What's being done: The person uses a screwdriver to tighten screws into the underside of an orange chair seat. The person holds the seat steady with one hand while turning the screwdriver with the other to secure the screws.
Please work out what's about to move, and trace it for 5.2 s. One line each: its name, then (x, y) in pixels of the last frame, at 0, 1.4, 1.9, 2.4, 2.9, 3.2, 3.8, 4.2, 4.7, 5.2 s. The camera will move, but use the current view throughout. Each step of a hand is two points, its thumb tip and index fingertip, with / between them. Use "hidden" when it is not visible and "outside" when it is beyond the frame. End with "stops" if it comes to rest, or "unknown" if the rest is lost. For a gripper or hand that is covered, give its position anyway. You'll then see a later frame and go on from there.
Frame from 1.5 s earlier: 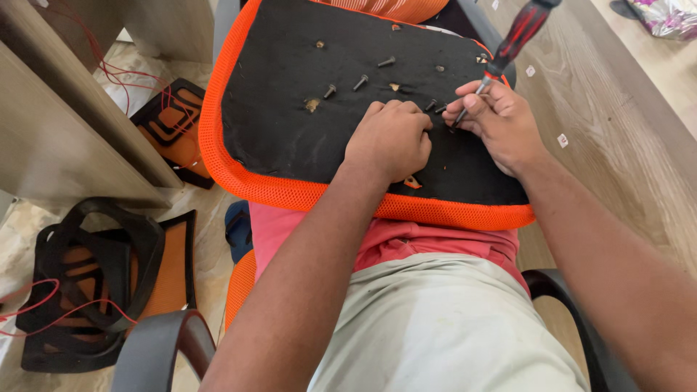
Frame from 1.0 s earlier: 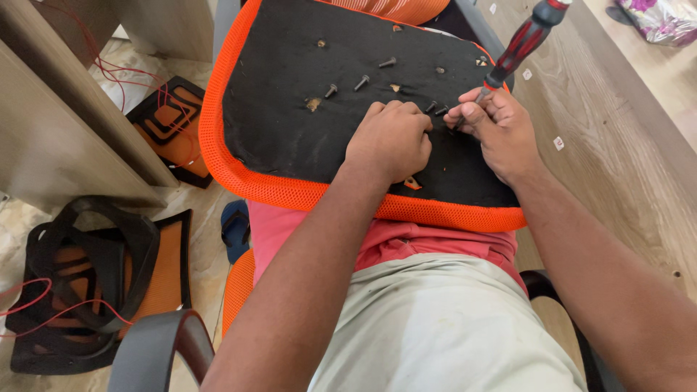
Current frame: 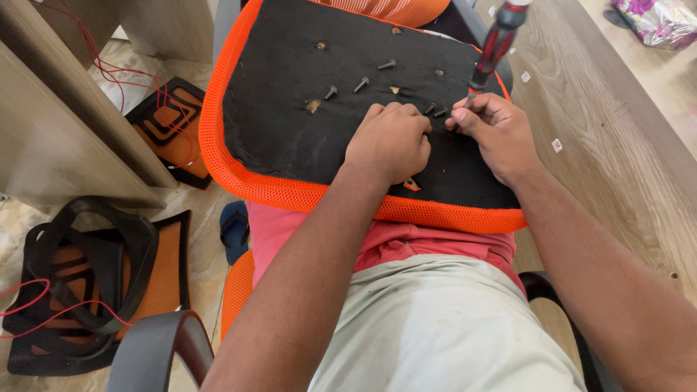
red and black screwdriver: (486, 65) (485, 64) (491, 62) (496, 64) (492, 62) (487, 62) (497, 59) (485, 63) (495, 64) (501, 64)
right hand: (459, 112)/(459, 109) (459, 110)/(457, 105) (459, 113)/(468, 105) (460, 113)/(461, 108) (461, 111)/(461, 110) (460, 113)/(452, 109) (461, 113)/(456, 104) (464, 110)/(462, 106) (458, 116)/(465, 105) (461, 112)/(466, 95)

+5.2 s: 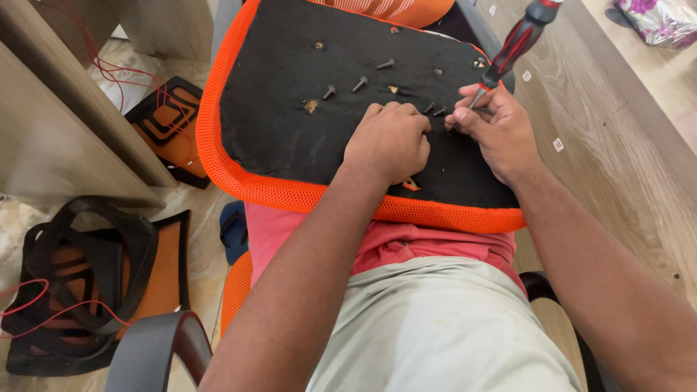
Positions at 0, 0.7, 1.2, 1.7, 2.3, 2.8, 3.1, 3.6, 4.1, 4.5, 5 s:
red and black screwdriver: (502, 63) (497, 61) (497, 62) (505, 66) (504, 69) (485, 66) (492, 65) (488, 67) stops
right hand: (462, 112)/(466, 95) (465, 110)/(467, 103) (463, 108)/(469, 103) (467, 110)/(461, 104) (464, 111)/(468, 109) (463, 110)/(466, 106) (466, 109)/(463, 102) (463, 112)/(458, 105) stops

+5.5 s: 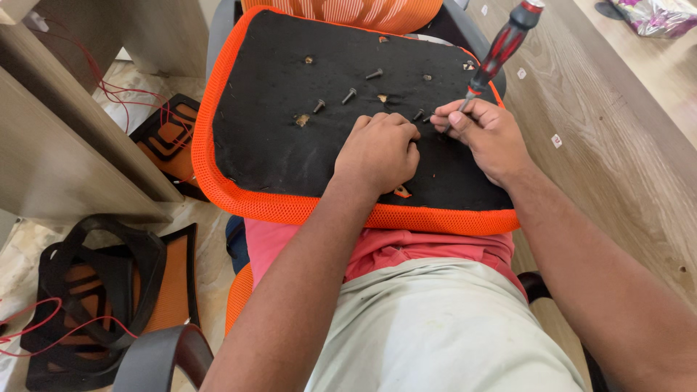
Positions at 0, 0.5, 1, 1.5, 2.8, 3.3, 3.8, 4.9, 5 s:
red and black screwdriver: (487, 69) (471, 71) (481, 72) (483, 70) (473, 73) (478, 75) (484, 72) stops

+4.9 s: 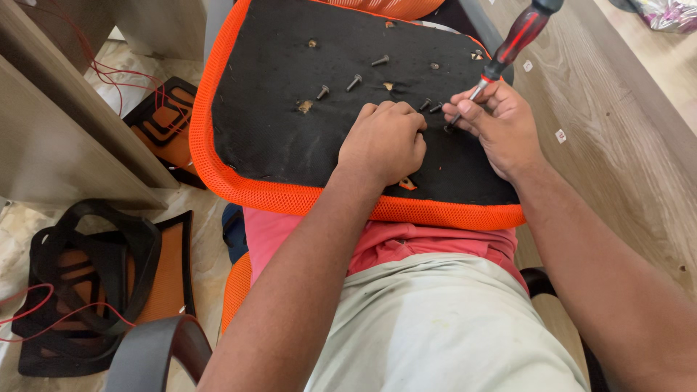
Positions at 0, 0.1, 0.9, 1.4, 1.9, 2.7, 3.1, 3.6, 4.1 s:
red and black screwdriver: (502, 59) (498, 59) (431, 70) (397, 96) stops
left hand: (417, 138)/(420, 132) (417, 139)/(420, 133) (421, 136)/(427, 132) (415, 135)/(407, 117) stops
right hand: (462, 101)/(464, 96) (465, 102)/(457, 95) (447, 113)/(441, 100) (456, 112)/(456, 101) (455, 118)/(453, 107) (453, 101)/(445, 111) (461, 103)/(451, 119) (463, 100)/(454, 119) (452, 114)/(447, 131)

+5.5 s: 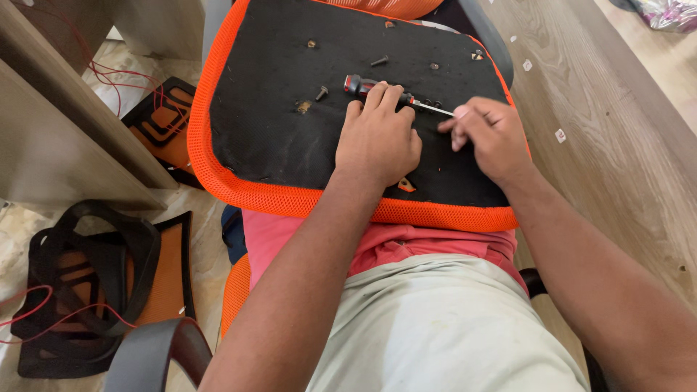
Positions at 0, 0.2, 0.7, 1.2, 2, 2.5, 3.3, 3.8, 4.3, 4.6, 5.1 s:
red and black screwdriver: (396, 96) (396, 95) (396, 94) (396, 94) (394, 98) (444, 64) (552, 83) (609, 116) (574, 120) (560, 112) (548, 84)
left hand: (412, 134)/(404, 121) (412, 133)/(405, 120) (412, 132)/(405, 119) (411, 132)/(405, 119) (408, 130)/(401, 120) (433, 192)/(425, 148) (403, 148)/(406, 139) (400, 140)/(396, 133) (400, 144)/(397, 142) (407, 147)/(402, 144) (438, 141)/(433, 134)
right hand: (461, 107)/(460, 134) (463, 101)/(461, 125) (464, 102)/(458, 118) (455, 114)/(449, 128) (422, 124)/(424, 91) (452, 82)/(452, 79) (539, 96)/(522, 108) (593, 112)/(568, 130) (549, 121)/(529, 151) (547, 120)/(522, 140) (586, 82)/(530, 107)

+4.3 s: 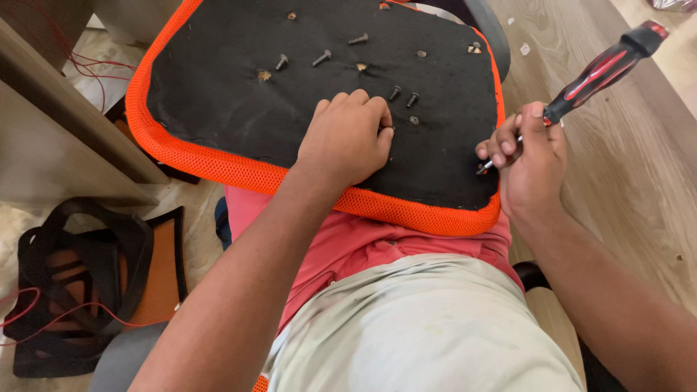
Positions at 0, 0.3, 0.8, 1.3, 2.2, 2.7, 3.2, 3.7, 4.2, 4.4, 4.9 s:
red and black screwdriver: (567, 100) (552, 92) (540, 63) (552, 77) (568, 75) (555, 71) (544, 71) (556, 83) (545, 78) (541, 79) (545, 85)
left hand: (385, 131)/(382, 129) (392, 134)/(388, 132) (424, 127)/(419, 120) (500, 174)/(489, 166) (499, 166)/(491, 159) (497, 166)/(486, 153) (494, 164)/(488, 152) (490, 162)/(483, 153) (491, 167)/(483, 157) (489, 169)/(479, 159) (485, 171)/(471, 161)
right hand: (540, 103)/(520, 136) (538, 101)/(513, 123) (580, 59)/(521, 88) (591, 77)/(529, 98) (593, 87)/(546, 83) (574, 76)/(540, 70) (515, 112)/(505, 92) (521, 117)/(518, 107) (512, 117)/(511, 109) (510, 118)/(509, 111) (506, 129)/(511, 117)

